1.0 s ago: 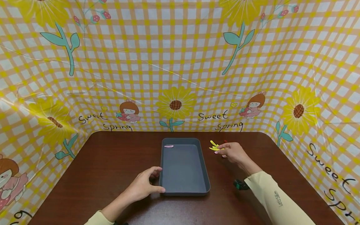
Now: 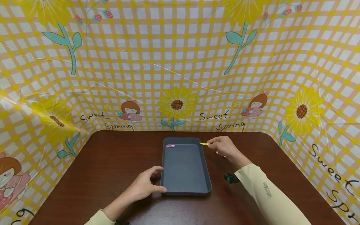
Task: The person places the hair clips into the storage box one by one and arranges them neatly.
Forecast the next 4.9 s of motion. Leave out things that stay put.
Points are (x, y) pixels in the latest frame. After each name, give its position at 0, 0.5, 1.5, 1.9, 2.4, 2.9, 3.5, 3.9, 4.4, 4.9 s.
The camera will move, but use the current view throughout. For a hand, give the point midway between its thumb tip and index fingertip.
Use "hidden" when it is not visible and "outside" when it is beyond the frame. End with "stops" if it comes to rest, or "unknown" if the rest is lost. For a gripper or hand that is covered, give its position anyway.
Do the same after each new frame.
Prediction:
yellow hair clip: (205, 144) (199, 142) (186, 140) (180, 142) (176, 144) (174, 145) (171, 146) stops
right hand: (217, 143) (211, 142) (198, 140) (193, 141) (189, 144) (187, 145) (184, 146) stops

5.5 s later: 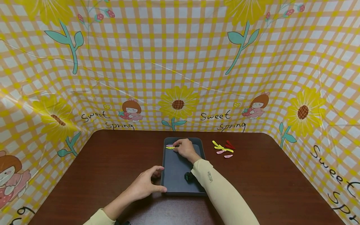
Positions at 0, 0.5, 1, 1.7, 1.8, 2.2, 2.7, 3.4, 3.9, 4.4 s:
right hand: (183, 147) (187, 145) (191, 143) (202, 141) (204, 142) (212, 145) (220, 146) (227, 150) (231, 154) (236, 157)

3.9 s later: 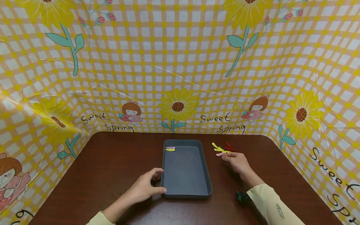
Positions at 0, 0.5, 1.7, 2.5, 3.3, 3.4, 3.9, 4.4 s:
right hand: (231, 156) (236, 159) (236, 158) (235, 160) stops

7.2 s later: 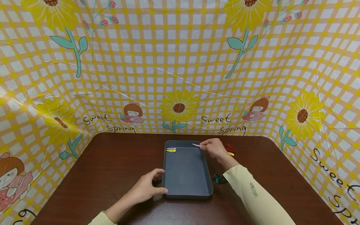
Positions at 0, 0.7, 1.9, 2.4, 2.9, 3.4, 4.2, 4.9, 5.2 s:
pink hair clip: (197, 145) (189, 145) (176, 148) (173, 150) (171, 152) stops
right hand: (209, 145) (201, 145) (189, 148) (186, 151) (183, 152) (183, 152) (183, 153) stops

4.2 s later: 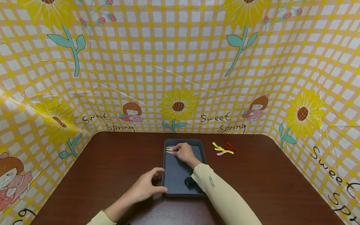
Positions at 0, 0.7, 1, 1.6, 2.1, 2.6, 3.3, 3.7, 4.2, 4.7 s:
right hand: (183, 151) (183, 151) (186, 150) (191, 148) (198, 147) (206, 146) (218, 148) (223, 149) (229, 149) (235, 150)

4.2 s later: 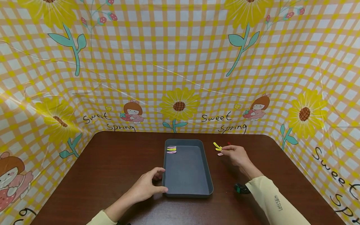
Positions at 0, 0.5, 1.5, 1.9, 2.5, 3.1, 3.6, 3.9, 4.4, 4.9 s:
right hand: (230, 149) (236, 150) (242, 152) (241, 152) (240, 152) (241, 154) stops

